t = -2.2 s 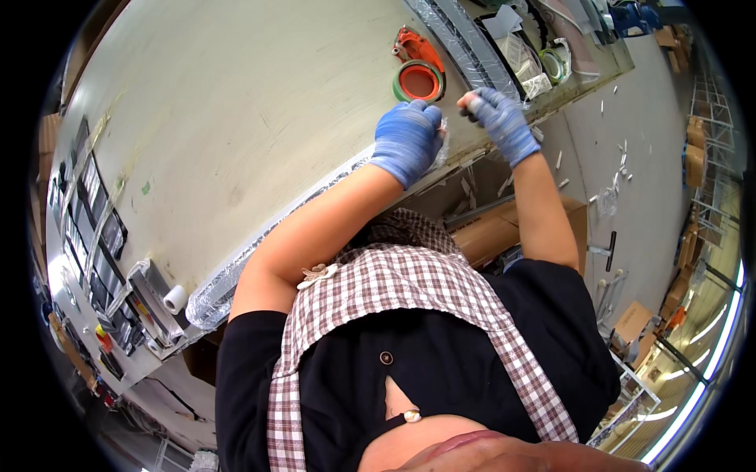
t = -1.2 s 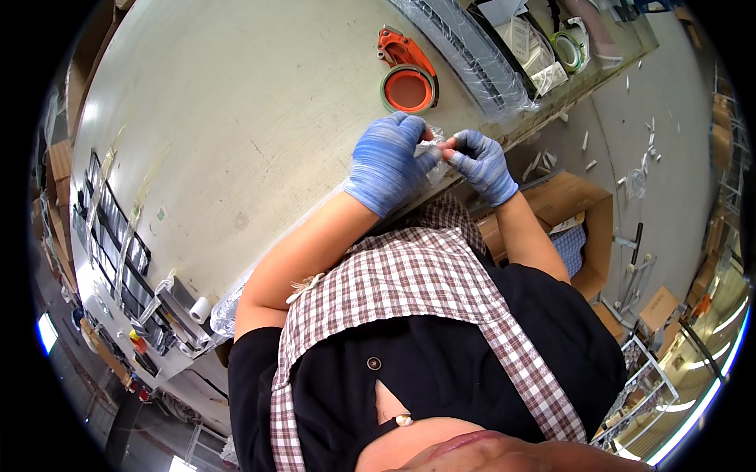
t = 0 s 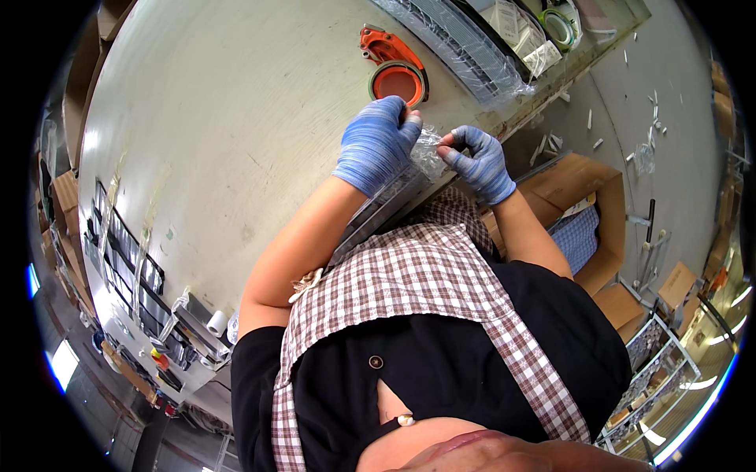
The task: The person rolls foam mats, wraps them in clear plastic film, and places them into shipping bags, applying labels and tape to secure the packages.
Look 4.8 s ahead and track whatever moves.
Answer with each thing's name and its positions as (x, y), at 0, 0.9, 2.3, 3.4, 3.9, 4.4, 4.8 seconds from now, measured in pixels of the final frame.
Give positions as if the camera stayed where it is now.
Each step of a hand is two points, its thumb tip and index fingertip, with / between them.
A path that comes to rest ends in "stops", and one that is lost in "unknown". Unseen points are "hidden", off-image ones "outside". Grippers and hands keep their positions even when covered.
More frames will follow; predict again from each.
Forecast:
gray foam mat with black ribs: (361, 224) (361, 224) (361, 224) (297, 265) (308, 249) (291, 262) (333, 198)
clear plastic film sheet: (366, 215) (355, 214) (346, 214) (304, 233) (310, 225) (295, 234) (293, 232)
left hand: (421, 116)/(404, 125) (419, 121)/(414, 108) (381, 119)/(383, 114) (226, 318)/(229, 306) (225, 312)/(226, 307) (235, 319)/(239, 316) (235, 328)/(235, 327)
right hand: (440, 150)/(441, 144) (443, 146)/(441, 142) (463, 133)/(456, 129) (424, 103)/(421, 105) (443, 119)/(455, 121) (468, 112)/(462, 107) (477, 88)/(471, 83)

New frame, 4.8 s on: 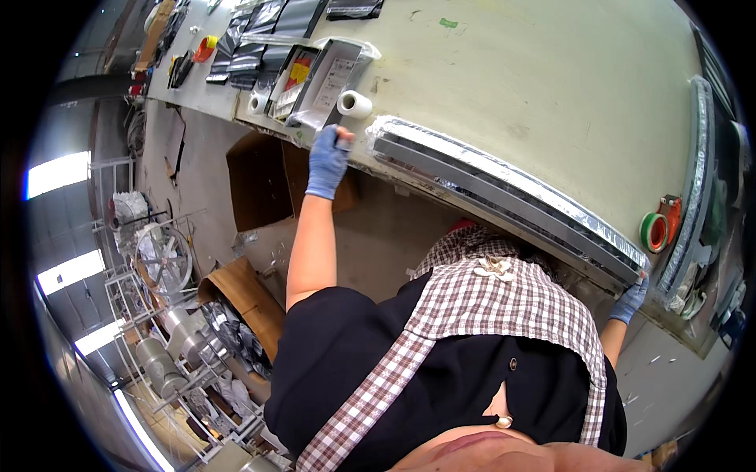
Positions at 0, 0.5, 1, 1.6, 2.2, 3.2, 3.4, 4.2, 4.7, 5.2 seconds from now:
gray foam mat with black ribs: (514, 191) (521, 195) (514, 201) (502, 217) stops
clear plastic film sheet: (517, 178) (524, 182) (517, 183) (507, 199) (507, 201) (484, 179) (494, 176) (529, 210) (528, 210) (536, 211)
left hand: (347, 133)/(344, 132) (381, 118)/(372, 110) (384, 100)/(380, 100) (360, 103)/(361, 104) (382, 118)/(383, 118) (386, 107)/(386, 111) (381, 105)/(380, 106) (363, 102)/(362, 103) (359, 99)/(357, 101) (354, 100)/(350, 100)
right hand: (643, 273)/(639, 266) (646, 280)/(646, 273) (640, 287)/(640, 280) (622, 308)/(623, 301) (584, 237)/(589, 220) (493, 180)/(504, 174) (504, 163)/(515, 163) (585, 230)/(593, 223) (573, 216)/(580, 217) (606, 252)/(611, 253)

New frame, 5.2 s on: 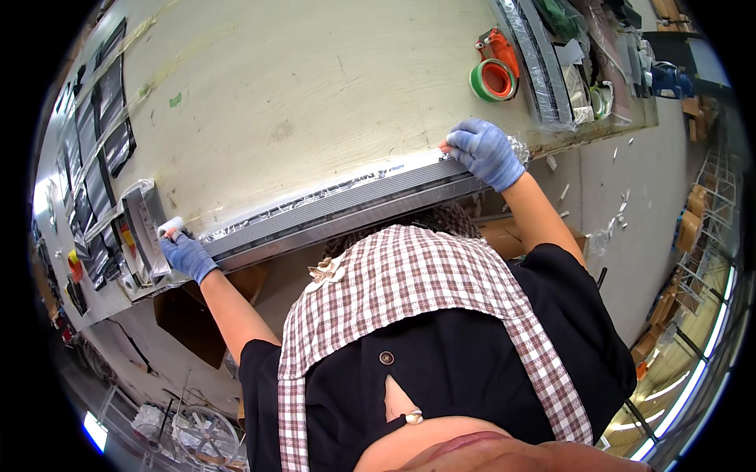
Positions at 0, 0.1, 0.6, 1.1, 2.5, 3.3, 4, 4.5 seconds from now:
gray foam mat with black ribs: (352, 201) (352, 201) (352, 201) (352, 201) (282, 141) (212, 89) (305, 112) (311, 132)
clear plastic film sheet: (348, 178) (349, 177) (348, 174) (352, 172) (278, 127) outside (294, 17) (276, 2)
left hand: (169, 227)/(170, 228) (168, 227)/(167, 227) (168, 227)/(167, 228) (164, 230)/(164, 230) (85, 276)/(88, 264) unknown
right hand: (445, 150)/(451, 145) (446, 141)/(448, 134) (482, 128)/(487, 120) (509, 115)/(514, 111) (588, 67)/(578, 62) unknown

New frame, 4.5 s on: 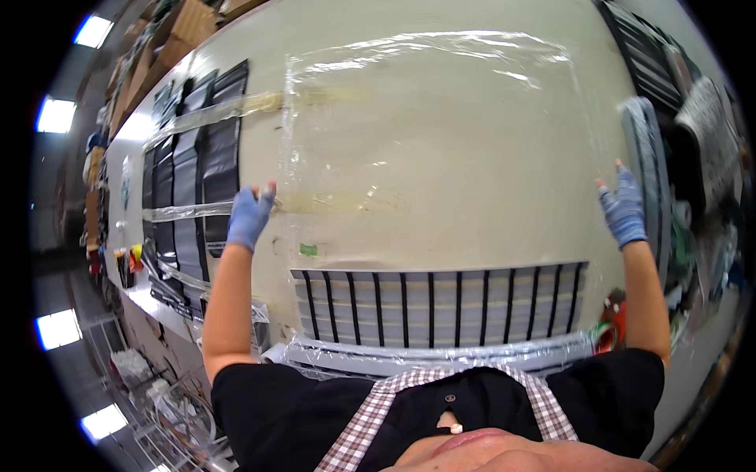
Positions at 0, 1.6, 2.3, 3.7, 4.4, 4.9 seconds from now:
gray foam mat with black ribs: (439, 321) (450, 189) (443, 201) (441, 170) (446, 126) (438, 147)
clear plastic film sheet: (435, 147) (449, 61) (453, 51) (450, 38) stops
left hand: (273, 181)/(254, 189) (297, 96)/(283, 97) (318, 53)/(308, 64) (320, 80)/(294, 89) (308, 48)/(279, 60) (376, 212)/(361, 186)
right hand: (602, 179)/(621, 156) (572, 79)/(584, 84) outside (542, 58)/(568, 48) (558, 58)/(584, 53) (542, 238)/(552, 218)

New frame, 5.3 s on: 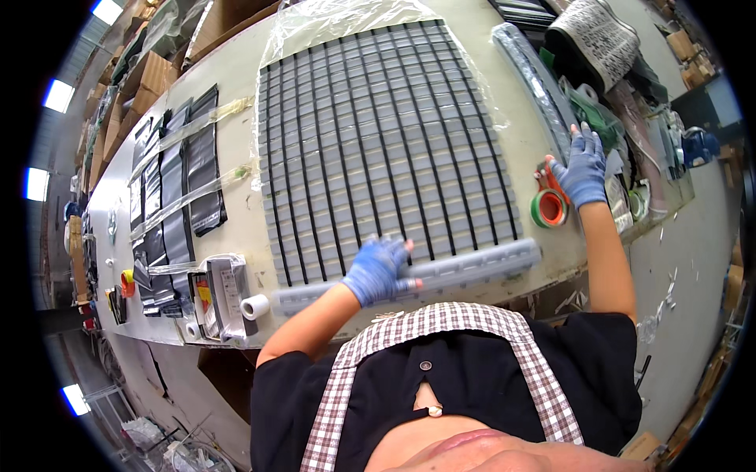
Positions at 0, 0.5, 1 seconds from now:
gray foam mat with black ribs: (378, 171) (375, 187) (385, 217)
plastic-wrapped gray mat roll: (545, 100) (552, 124) (560, 156)
left hand: (414, 280)/(404, 237) (412, 330)/(418, 312) (401, 344)/(402, 332)
right hand: (549, 154)/(571, 120) (550, 142)/(569, 122) (594, 200)/(570, 156)

